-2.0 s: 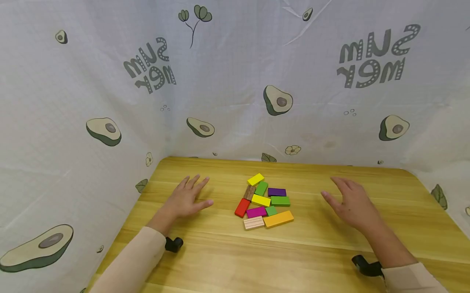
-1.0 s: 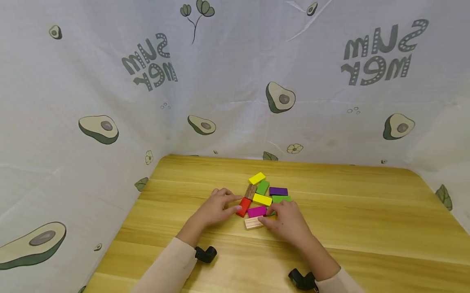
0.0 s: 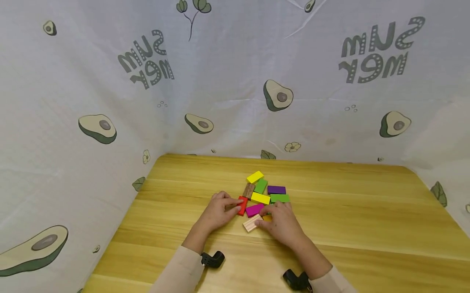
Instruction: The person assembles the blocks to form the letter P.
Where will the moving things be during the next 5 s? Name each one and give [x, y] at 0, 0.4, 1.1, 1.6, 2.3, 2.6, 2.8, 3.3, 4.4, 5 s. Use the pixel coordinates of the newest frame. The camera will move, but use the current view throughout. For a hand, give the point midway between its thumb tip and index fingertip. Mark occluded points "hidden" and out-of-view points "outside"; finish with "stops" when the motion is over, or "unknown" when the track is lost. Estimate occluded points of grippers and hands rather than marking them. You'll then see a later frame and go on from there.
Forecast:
red block: [242, 205] [240, 204] [234, 192] [234, 189] [233, 191] [233, 191] [233, 191] [233, 191] [233, 190] [233, 182]
pale striped wooden block: [253, 223] [252, 226] [251, 229] [248, 223] [237, 176] [235, 177] [235, 176] [234, 176] [235, 175] [235, 169]
left hand: [250, 206] [248, 205] [242, 192] [241, 189] [242, 190] [242, 190] [242, 189] [242, 189] [243, 184] [244, 177]
right hand: [266, 223] [261, 231] [259, 236] [256, 228] [245, 175] [245, 174] [245, 175] [244, 175] [265, 171] [266, 175]

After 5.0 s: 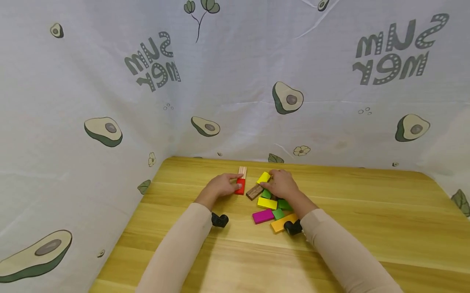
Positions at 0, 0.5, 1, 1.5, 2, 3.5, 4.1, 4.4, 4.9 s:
yellow block: [264, 178] [265, 178] [242, 194] [238, 199] stops
right hand: [274, 179] [275, 181] [253, 197] [249, 203] [249, 202] [302, 224] [299, 226] [298, 228] [297, 230]

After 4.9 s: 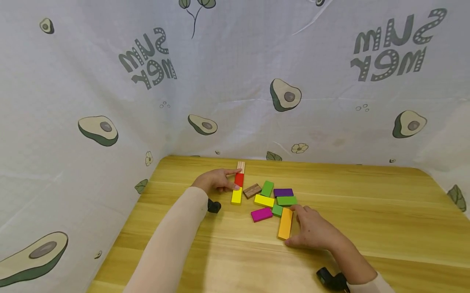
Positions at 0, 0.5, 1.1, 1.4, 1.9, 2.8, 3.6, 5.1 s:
long orange block: [285, 224] [271, 219] [235, 223] [232, 221] [232, 218] stops
magenta block: [261, 215] [261, 215] [261, 215] [261, 215] [261, 215] [261, 215] [261, 215] [235, 229]
right hand: [295, 228] [282, 223] [246, 226] [243, 225] [241, 223] [247, 216] [276, 217] [245, 233]

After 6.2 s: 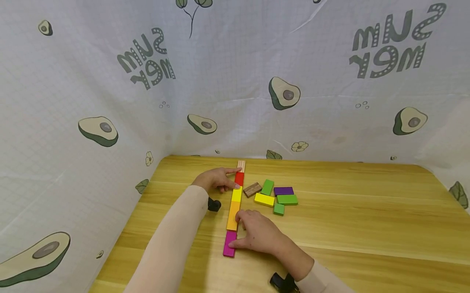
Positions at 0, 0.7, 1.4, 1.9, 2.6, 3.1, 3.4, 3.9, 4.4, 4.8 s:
dark brown wooden block: [252, 190] [252, 190] [252, 190] [252, 190] [252, 188] [251, 188] [255, 182] [259, 167] [255, 162] [253, 161]
right hand: [241, 236] [241, 235] [241, 229] [261, 194] [267, 190] [266, 189] [269, 182] [274, 166] [269, 161] [268, 159]

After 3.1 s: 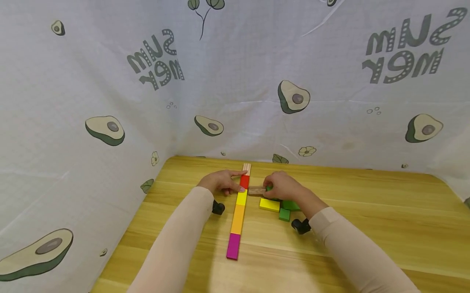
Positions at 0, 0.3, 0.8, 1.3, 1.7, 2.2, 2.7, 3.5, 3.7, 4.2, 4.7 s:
dark brown wooden block: [257, 191] [261, 186] [265, 171] [261, 165] stops
right hand: [273, 193] [275, 186] [280, 169] [276, 164] [274, 163] [273, 163] [275, 162] [291, 180] [297, 192] [304, 195] [306, 195]

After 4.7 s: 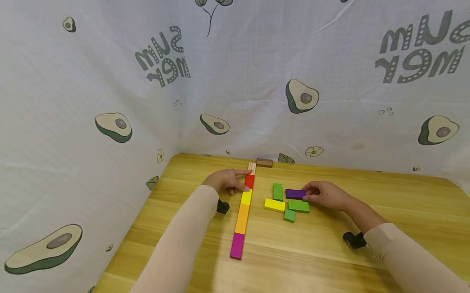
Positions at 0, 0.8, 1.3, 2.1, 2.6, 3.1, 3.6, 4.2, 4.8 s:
dark purple block: [295, 194] [284, 165] [282, 163] stops
right hand: [312, 196] [300, 167] [299, 165] [297, 165] [296, 165] [297, 165] [298, 165] [288, 190] [288, 193]

